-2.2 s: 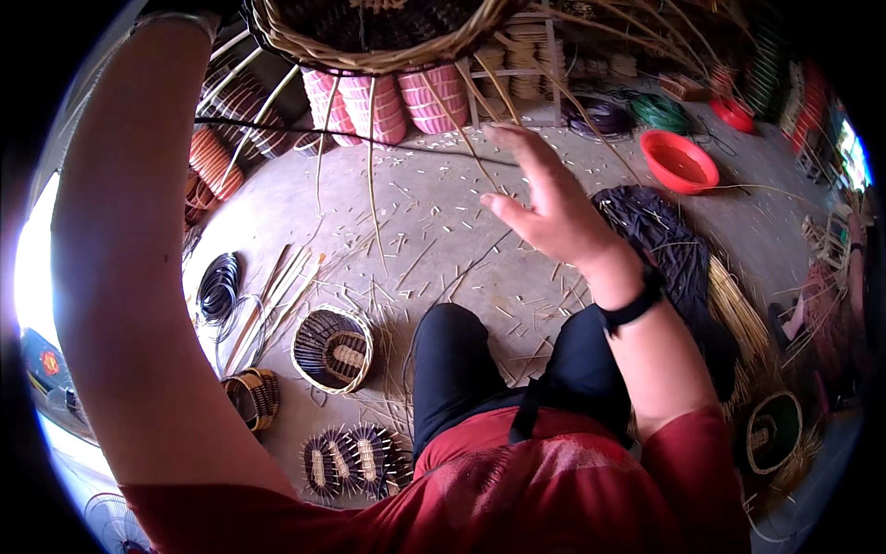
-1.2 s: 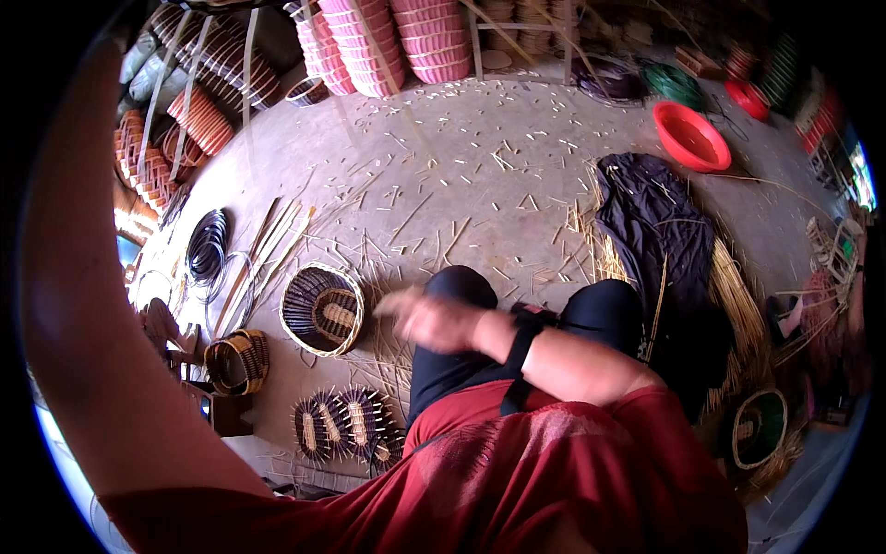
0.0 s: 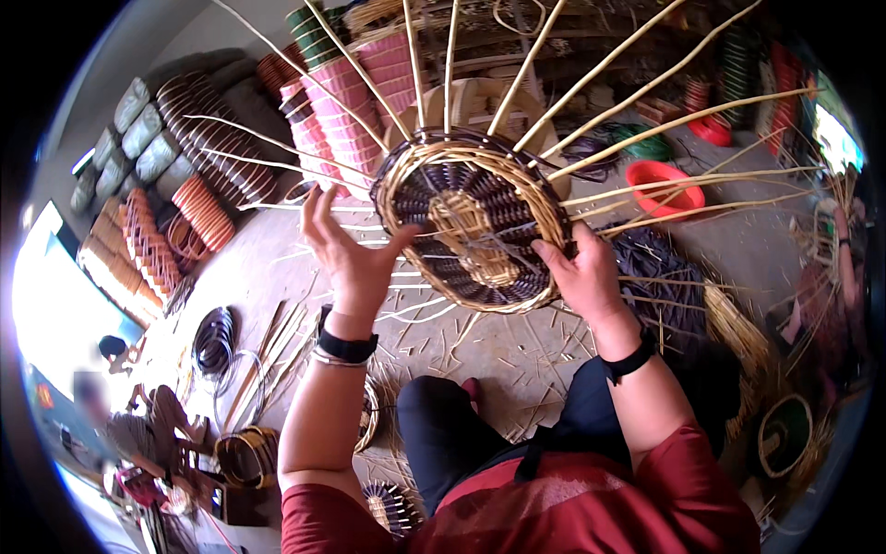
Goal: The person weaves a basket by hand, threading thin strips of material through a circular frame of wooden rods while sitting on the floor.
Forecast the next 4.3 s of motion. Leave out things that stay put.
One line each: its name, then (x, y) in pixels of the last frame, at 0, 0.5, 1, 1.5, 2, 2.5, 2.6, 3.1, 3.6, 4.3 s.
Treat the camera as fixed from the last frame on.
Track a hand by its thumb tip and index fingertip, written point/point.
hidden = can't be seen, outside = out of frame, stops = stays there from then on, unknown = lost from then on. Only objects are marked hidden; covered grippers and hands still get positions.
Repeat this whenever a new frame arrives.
unfinished wicker basket on wooden mold: (471, 222) (487, 279) (488, 261) (502, 260) (534, 371) (540, 401) (537, 396) (528, 393) (556, 375) (531, 389)
dark purple weaving strip: hidden hidden (484, 189) (535, 209) (547, 306) (543, 332) (544, 319) (530, 339) (551, 304) (581, 298)
left hand: (419, 236)/(345, 205) (482, 279)/(460, 247) (440, 263)/(411, 221) (475, 303)/(441, 266) (495, 396)/(468, 369) (498, 421)/(475, 398) (497, 411)/(474, 388) (493, 423)/(459, 394) (508, 422)/(503, 386) (508, 402)/(509, 380)
right hand: (550, 258)/(565, 250) (560, 301)/(572, 273) (575, 302)/(585, 277) (589, 264)/(580, 263) (603, 373)/(598, 384) (618, 382)/(606, 405) (615, 370)/(606, 393) (605, 399)/(609, 378) (516, 410)/(522, 360) (589, 363)/(574, 364)

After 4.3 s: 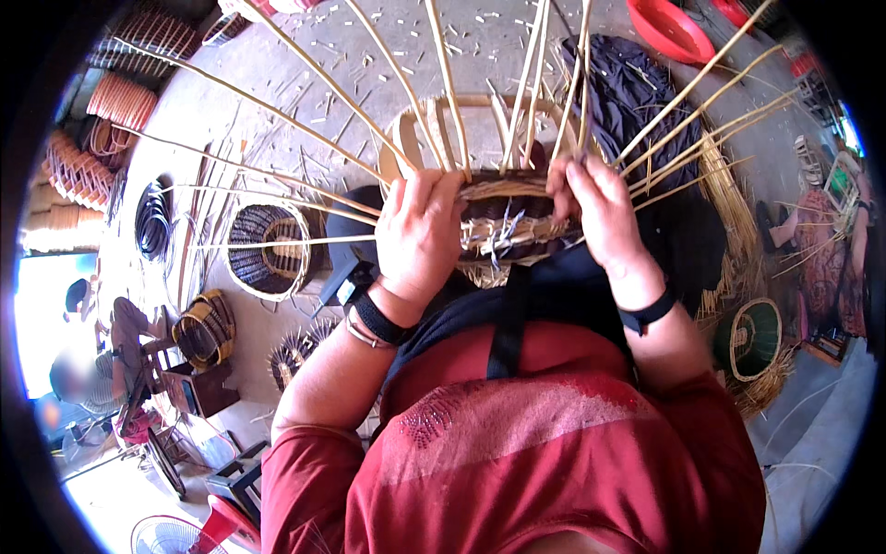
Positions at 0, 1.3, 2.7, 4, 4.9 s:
unfinished wicker basket on wooden mold: (498, 201) (528, 191) (498, 182) (514, 168) (496, 163)
dark purple weaving strip: (577, 83) (651, 98) (666, 117) (688, 207) (669, 198)
left hand: (467, 217)/(467, 186) (516, 208)/(530, 171) (572, 212)/(604, 190) (576, 224)/(614, 211) (586, 197)/(596, 187)
right hand: (584, 173)/(561, 172) (646, 191)/(624, 171) (667, 124)/(709, 95) (671, 238)/(660, 235) (681, 201)/(696, 189)

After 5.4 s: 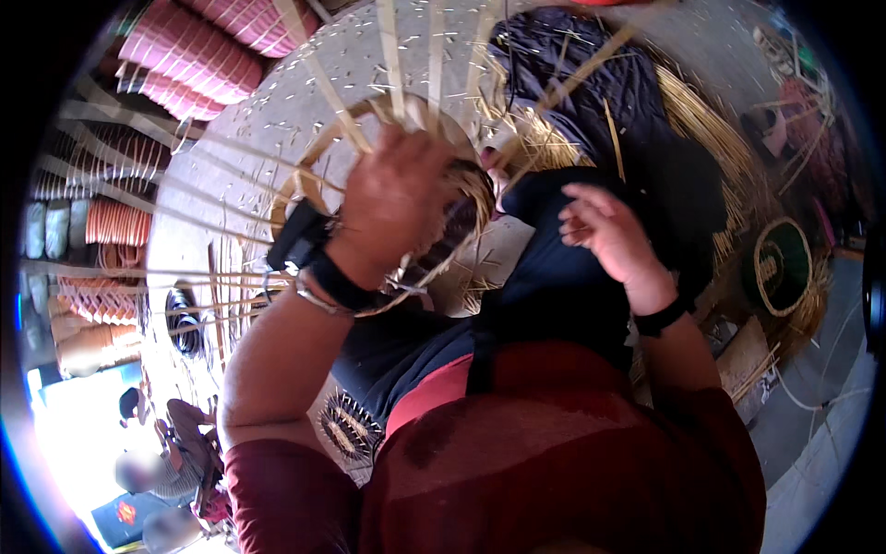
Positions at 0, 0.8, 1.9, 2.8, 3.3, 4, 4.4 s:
unfinished wicker basket on wooden mold: (401, 208) (338, 175) (447, 248) (434, 253) (430, 244) (426, 234) (421, 227)
dark purple weaving strip: hidden hidden (457, 146) (455, 135) (425, 127) (387, 49) (602, 57)
left hand: (454, 206)/(459, 168) (337, 208)/(302, 198) (455, 262)/(412, 252) (418, 265)/(412, 248) (461, 266)/(432, 219) (488, 247)/(506, 208) (487, 247)/(502, 215)
right hand: (592, 217)/(579, 203) (402, 192)/(436, 89) (554, 267)/(570, 223) (477, 269)/(458, 272) (441, 139)/(416, 114) (605, 169)/(593, 151) (607, 71)/(640, 30)

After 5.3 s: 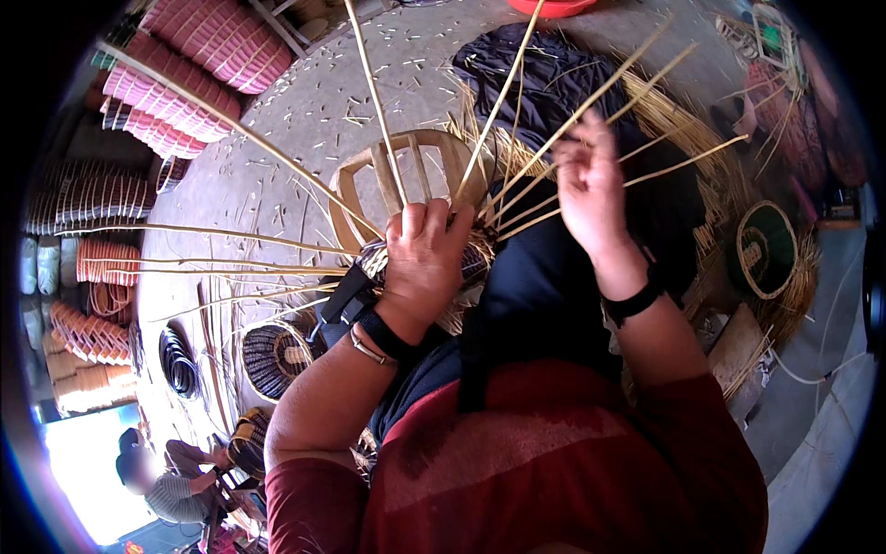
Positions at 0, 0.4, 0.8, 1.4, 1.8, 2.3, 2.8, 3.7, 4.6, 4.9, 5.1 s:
unfinished wicker basket on wooden mold: (415, 235) (416, 228) (422, 233) (413, 234) (407, 232) (352, 242) (230, 203) (386, 254) (423, 260) (419, 260) (414, 258)
dark purple weaving strip: (568, 145) (571, 158) (573, 171) (574, 122) (538, 256) (515, 185) (513, 189) (505, 202) (526, 210) (436, 200) (420, 110)
left hand: (464, 251)/(478, 222) (465, 247)/(475, 215) (460, 252)/(485, 222) (493, 254)/(505, 217) (488, 242)/(493, 216) (380, 243)/(384, 218) (194, 222)/(154, 203) (385, 287)/(356, 276) (414, 277)/(385, 269) (415, 282)/(386, 271) (408, 290)/(381, 271)
right hand: (573, 170)/(594, 126) (477, 165)/(471, 168) (561, 229)/(543, 231) (551, 165)/(548, 160) (564, 249)/(598, 204) (773, 204)/(766, 209) (349, 153)/(398, 76) (465, 224)/(478, 185) (537, 235)/(562, 191) (463, 181)/(431, 179) (408, 177)/(394, 192)

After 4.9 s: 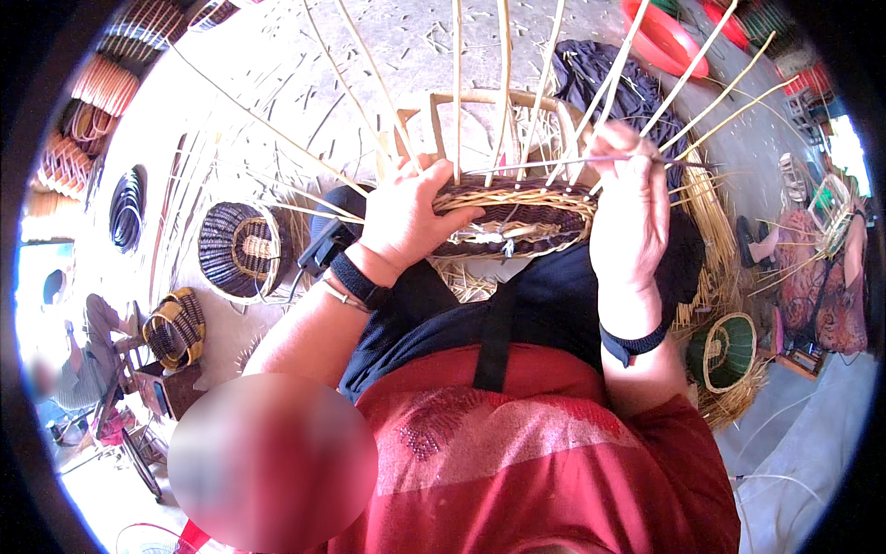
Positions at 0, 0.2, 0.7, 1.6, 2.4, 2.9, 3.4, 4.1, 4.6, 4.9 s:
unfinished wicker basket on wooden mold: (501, 201) (497, 196) (500, 198) (472, 205) (504, 180) (515, 177) (517, 180) (505, 175) (504, 179) (499, 154)
dark purple weaving strip: (609, 161) (645, 81) (646, 81) hidden (625, 71) (685, 103) (738, 143) (685, 140) (705, 203) (653, 187)
left hand: (485, 220)/(458, 194) (473, 225)/(453, 191) (501, 171)/(517, 137) (498, 198)/(476, 176) (524, 211)/(552, 166) (528, 220)/(559, 177) (529, 221)/(557, 180) (562, 222)/(600, 174) (573, 219)/(605, 190) (553, 198)/(584, 160)
right hand: (649, 164)/(615, 140) (595, 123)/(554, 124) (588, 137)/(555, 141) (537, 101)/(528, 27) (624, 126)/(608, 122) (665, 46)/(687, 19) (763, 163)/(756, 116) (684, 137)/(674, 117) (677, 230)/(675, 214) (748, 203)/(743, 196)

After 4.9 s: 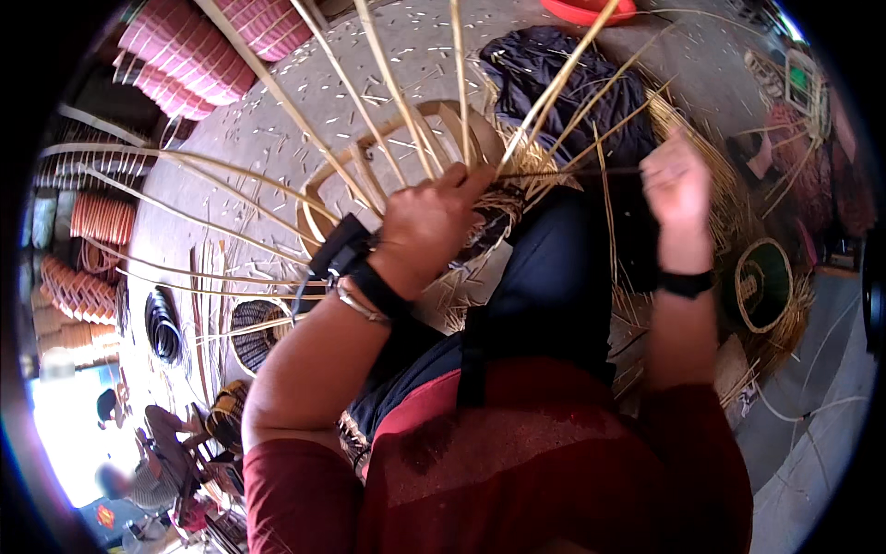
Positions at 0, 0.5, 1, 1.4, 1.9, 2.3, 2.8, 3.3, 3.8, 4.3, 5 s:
unfinished wicker basket on wooden mold: (422, 208) (287, 198) (335, 86) (332, 63) (342, 101) (333, 76) (397, 216) (409, 239) (369, 248) (376, 250) (381, 248)
dark purple weaving strip: (581, 172) (314, 54) (346, 38) (341, 21) (366, 47) (339, 47) (396, 184) (381, 148) (392, 146) (419, 156) (429, 153)
left hand: (486, 226)/(498, 180) (275, 193)/(226, 159) (305, 119)/(254, 96) (301, 87)/(258, 53) (309, 167)/(203, 122) (329, 129)/(247, 108) (394, 249)/(346, 232) (388, 253)/(348, 240) (317, 304)/(300, 283) (371, 211)/(373, 204) (377, 230)/(356, 220)
right hand: (693, 138)/(686, 134) (517, 153)/(522, 108) (390, 79)/(427, 25) (395, 66)/(440, 21) (485, 106)/(527, 28) (416, 58)/(451, 9) (462, 192)/(471, 160) (482, 198)/(493, 173) (423, 248)/(419, 222) (438, 162)/(403, 171) (403, 193)/(406, 120)

